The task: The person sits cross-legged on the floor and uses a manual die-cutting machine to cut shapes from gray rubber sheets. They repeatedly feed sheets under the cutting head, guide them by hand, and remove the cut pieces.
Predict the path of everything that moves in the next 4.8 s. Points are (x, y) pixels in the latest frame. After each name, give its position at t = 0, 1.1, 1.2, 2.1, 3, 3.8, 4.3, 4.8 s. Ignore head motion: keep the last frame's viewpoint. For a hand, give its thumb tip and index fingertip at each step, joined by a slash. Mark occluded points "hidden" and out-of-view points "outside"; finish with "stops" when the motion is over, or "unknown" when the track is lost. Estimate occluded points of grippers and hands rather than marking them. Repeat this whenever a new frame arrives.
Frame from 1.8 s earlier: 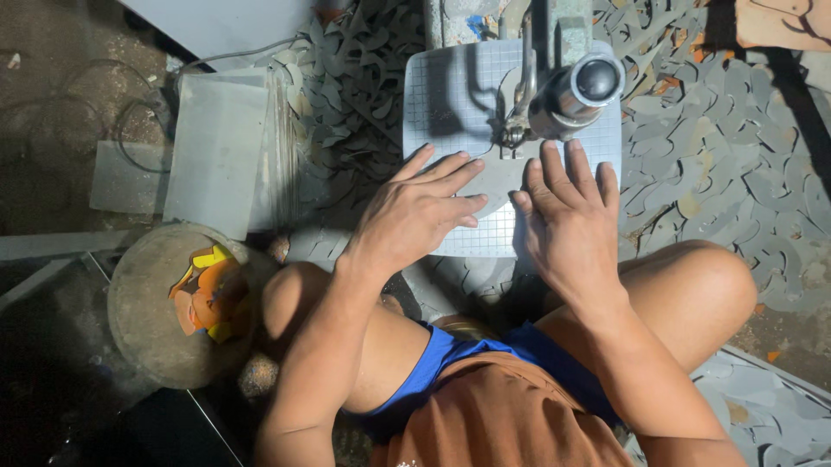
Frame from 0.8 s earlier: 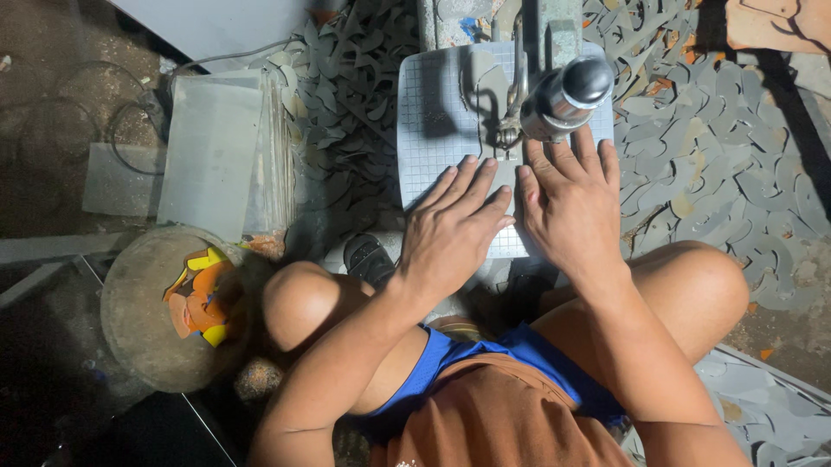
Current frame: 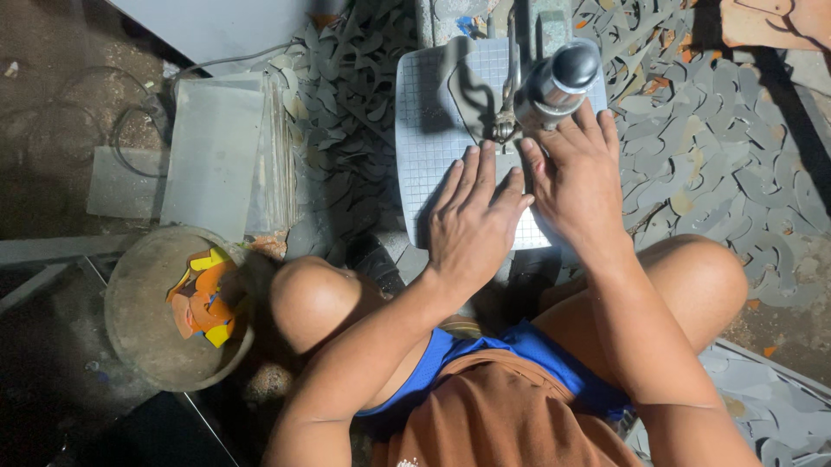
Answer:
curved gray rubber piece: (497, 143) (481, 134) (479, 132) (473, 124) (467, 116) (461, 110) (457, 109) (455, 103)
left hand: (531, 200)/(520, 170) (499, 217)/(478, 156) (497, 217)/(478, 155) (499, 214)/(480, 153) (498, 211)/(480, 152) (498, 206)/(478, 153) (497, 202)/(474, 143) (477, 180)/(453, 126)
right hand: (527, 147)/(532, 129) (506, 191)/(523, 177) (506, 190)/(524, 176) (510, 172)/(533, 161) (518, 158)/(532, 136) (524, 145)/(523, 130) (523, 141)/(520, 129) (534, 124)/(535, 121)

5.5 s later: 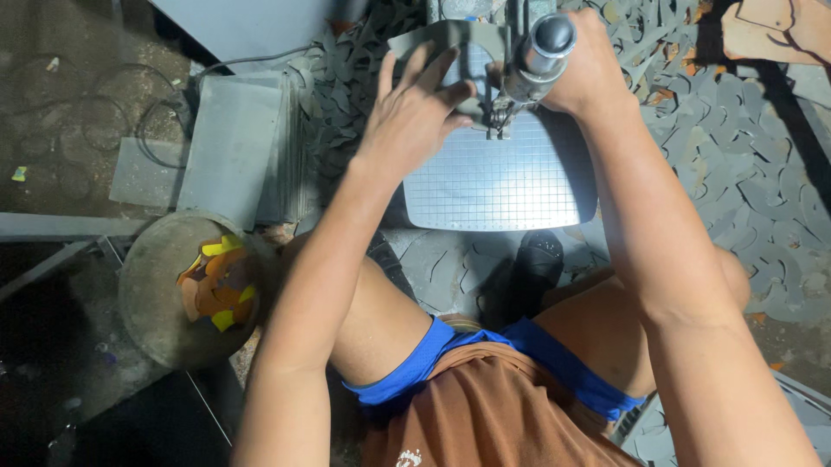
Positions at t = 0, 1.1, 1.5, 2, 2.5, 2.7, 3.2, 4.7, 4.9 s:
curved gray rubber piece: hidden hidden hidden (455, 245) (464, 160) (466, 153) stops
left hand: (467, 125)/(465, 96) (377, 151)/(365, 128) (362, 148)/(342, 115) (441, 215)/(453, 194) (440, 178)/(443, 135) (440, 167)/(441, 128) (439, 163)/(440, 127) (471, 175)/(465, 148) (477, 177)/(470, 152)
right hand: (503, 68)/(535, 64) (402, 235)/(411, 228) (429, 247)/(431, 238) (472, 229)/(480, 202) (510, 196)/(512, 171) (512, 190)/(516, 166) (512, 182)/(515, 158) (535, 110)/(548, 92) (542, 97)/(560, 90)

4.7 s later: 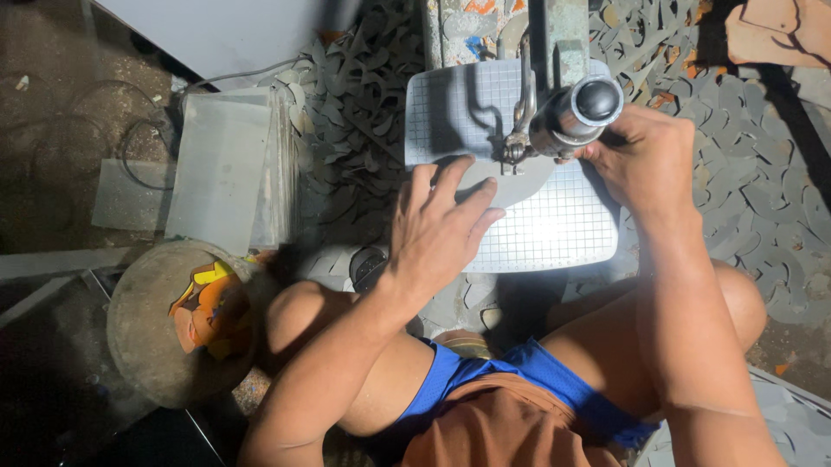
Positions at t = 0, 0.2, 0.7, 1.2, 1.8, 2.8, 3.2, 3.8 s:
curved gray rubber piece: (495, 183) (494, 183) (498, 187) (500, 194) (507, 187) (506, 175) (507, 169) (498, 148)
left hand: (500, 217)/(493, 187) (506, 218)/(497, 191) (463, 232)/(472, 207) (478, 240)/(477, 209) (520, 240)/(508, 209) (540, 236)/(513, 193) (491, 224)/(486, 177) (488, 217)/(482, 175)
right hand: (566, 143)/(581, 124) (573, 127)/(593, 121) (533, 218)/(543, 185) (523, 206)/(541, 174) (536, 190)/(542, 154) (540, 163)/(544, 147) (507, 226)/(533, 200) (517, 212)/(531, 191)

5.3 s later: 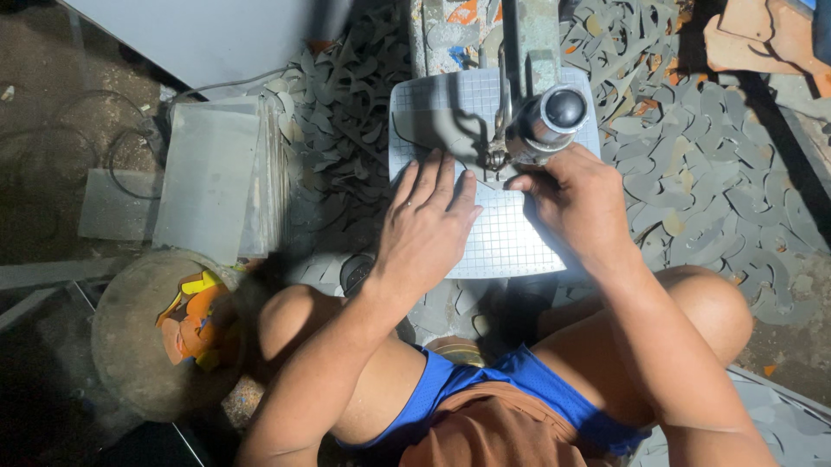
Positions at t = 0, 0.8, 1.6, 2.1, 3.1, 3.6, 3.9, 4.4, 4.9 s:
curved gray rubber piece: (467, 140) (457, 133) (449, 71) (702, 91) hidden hidden hidden hidden hidden
curved gray rubber piece: hidden hidden hidden hidden hidden (439, 357) (498, 214) (502, 207) (495, 195)
left hand: (479, 213)/(467, 174) (493, 206)/(465, 166) (441, 166)/(463, 136) (461, 173)/(443, 140) (401, 172)/(385, 146) (402, 180)/(394, 156) (454, 221)/(456, 208) (471, 247)/(465, 212) (471, 229)/(463, 191)
right hand: (516, 182)/(521, 153) (520, 167)/(521, 149) (523, 110)/(539, 102) (685, 151)/(739, 136) (469, 265)/(476, 250) (500, 373)/(469, 351) (527, 253)/(484, 217) (535, 232)/(531, 193) (528, 207)/(529, 173)

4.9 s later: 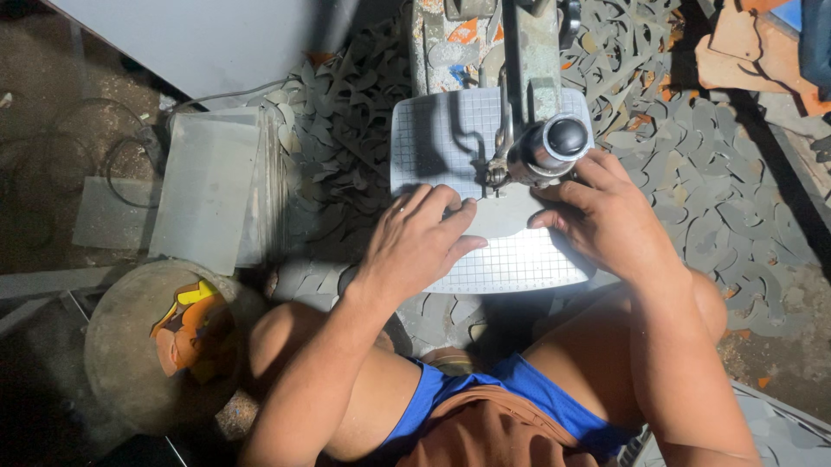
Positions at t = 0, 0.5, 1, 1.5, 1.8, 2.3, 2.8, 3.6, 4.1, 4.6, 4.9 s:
curved gray rubber piece: (505, 213) (503, 211) (498, 209) (495, 206) (492, 204) (492, 197) (509, 205) stops
left hand: (481, 247)/(474, 208) (477, 239)/(471, 203) (466, 222)/(461, 189) (458, 210)/(452, 181) (456, 200)/(445, 168) (453, 178)/(441, 146) (496, 249)/(464, 196) (496, 223)/(462, 167) (482, 209)/(466, 159) (478, 192)/(465, 144) (523, 251)/(480, 214)
right hand: (538, 225)/(540, 191) (537, 227)/(543, 198) (527, 232)/(545, 201) (514, 237)/(541, 207) (504, 233)/(537, 205) (491, 222)/(537, 198) (551, 254)/(544, 220) (508, 262)/(519, 234) (489, 252)/(505, 232) (479, 247)/(495, 215) (527, 233)/(534, 181)

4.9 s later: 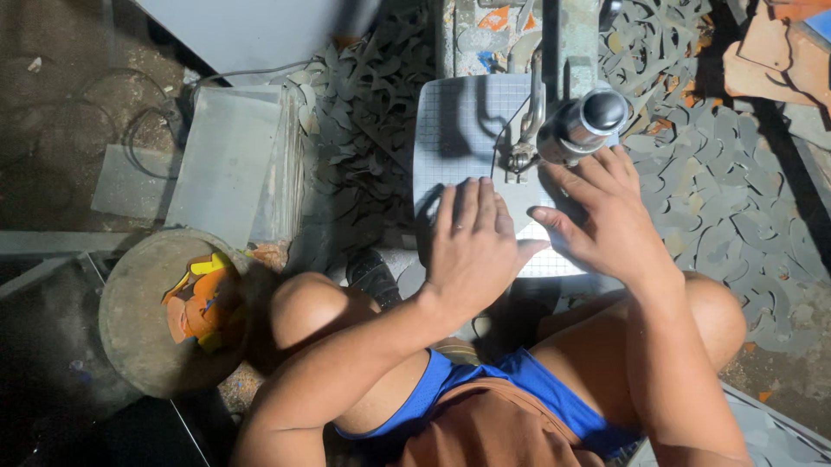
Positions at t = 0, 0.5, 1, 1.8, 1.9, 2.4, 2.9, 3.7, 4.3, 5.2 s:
curved gray rubber piece: (523, 185) (525, 184) (523, 182) (521, 172) (521, 171) (519, 157) (517, 145) (508, 83) hidden hidden
left hand: (536, 236)/(495, 197) (524, 219)/(494, 187) (516, 215)/(492, 178) (500, 196)/(493, 160) (500, 193)/(494, 159) (498, 183)/(495, 152) (494, 177)/(496, 148) (457, 135)/(461, 92) (409, 151)/(402, 138) (393, 144)/(385, 132)
right hand: (540, 217)/(552, 166) (533, 216)/(547, 167) (523, 211)/(546, 170) (542, 196)/(543, 167) (542, 195)/(542, 166) (544, 191)/(542, 166) (544, 186)/(543, 169) (601, 130)/(614, 77) (457, 283)/(459, 269) (495, 339)/(478, 330)

